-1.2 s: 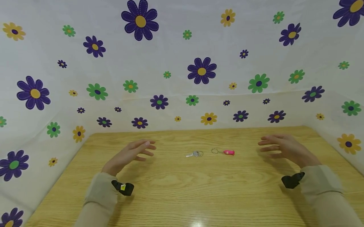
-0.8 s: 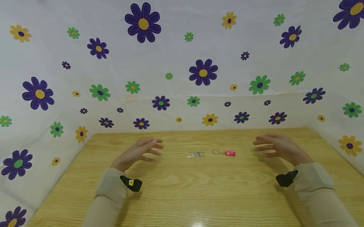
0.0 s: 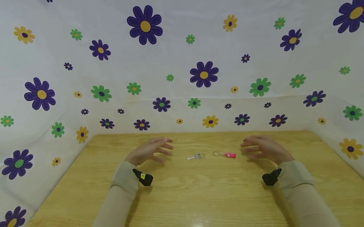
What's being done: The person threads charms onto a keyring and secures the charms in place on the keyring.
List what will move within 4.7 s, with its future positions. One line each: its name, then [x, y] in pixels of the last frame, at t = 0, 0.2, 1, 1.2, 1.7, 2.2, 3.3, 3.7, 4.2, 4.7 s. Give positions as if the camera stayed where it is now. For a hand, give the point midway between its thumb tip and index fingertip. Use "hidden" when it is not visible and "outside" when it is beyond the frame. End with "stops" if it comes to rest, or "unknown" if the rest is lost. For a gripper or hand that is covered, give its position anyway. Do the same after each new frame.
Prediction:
left hand: [172, 140] [174, 139] [183, 139] [184, 139] [188, 140] [191, 144] [194, 154] stops
right hand: [243, 139] [240, 139] [235, 137] [233, 138] [230, 140] [229, 143] [228, 150] stops

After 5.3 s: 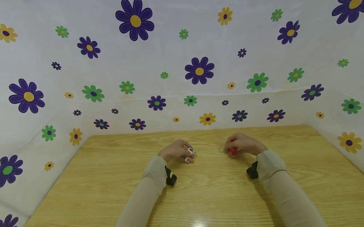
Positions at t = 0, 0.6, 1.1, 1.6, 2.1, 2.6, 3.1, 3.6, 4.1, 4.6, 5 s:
silver key with small ring: [191, 153] [188, 153] [189, 155] [189, 155] [191, 155] [191, 156] [193, 156] [194, 155] [198, 156] [201, 156] [201, 158]
pink charm with keyring: [231, 151] [235, 150] [237, 153] [238, 152] [237, 152] [232, 151] [232, 153] [231, 159] [227, 161] [225, 163] [224, 163]
left hand: [194, 151] [193, 152] [193, 154] [194, 154] [196, 153] [196, 155] [197, 155] [199, 153] [202, 154] [205, 155] [205, 156]
right hand: [224, 147] [226, 145] [226, 147] [227, 146] [227, 145] [224, 144] [221, 148] [218, 153] [214, 155] [211, 158] [211, 158]

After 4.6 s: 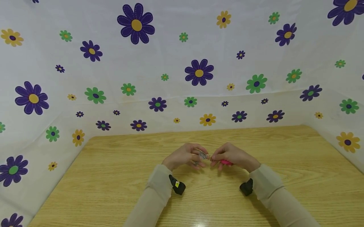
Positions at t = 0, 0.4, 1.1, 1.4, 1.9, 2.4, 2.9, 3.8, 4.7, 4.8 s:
silver key with small ring: [201, 156] [202, 158] [201, 160] [204, 162] [197, 161] [194, 158] [197, 159] [196, 157] [196, 154] [196, 154]
pink charm with keyring: [225, 162] [224, 162] [225, 157] [220, 153] [222, 156] [221, 156] [218, 155] [214, 154] [216, 152] [216, 152]
left hand: [206, 155] [205, 156] [206, 159] [208, 161] [206, 155] [202, 151] [204, 153] [201, 152] [201, 148] [201, 147]
right hand: [212, 157] [212, 158] [214, 152] [212, 148] [213, 151] [211, 150] [209, 149] [209, 150] [208, 145] [208, 144]

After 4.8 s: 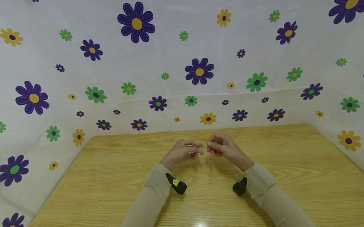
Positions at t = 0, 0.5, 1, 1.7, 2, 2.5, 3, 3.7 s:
silver key with small ring: [196, 153] [198, 153] [197, 150] [193, 146] [193, 147] [194, 148] [195, 146] [198, 146]
pink charm with keyring: [217, 151] [217, 152] [221, 152] [218, 146] [220, 146] [220, 144] stops
left hand: [202, 146] [203, 148] [199, 145] [192, 143] [191, 143] [190, 144] [189, 142] [192, 140]
right hand: [208, 143] [207, 145] [211, 147] [219, 145] [220, 145] [222, 142] [222, 142] [224, 139]

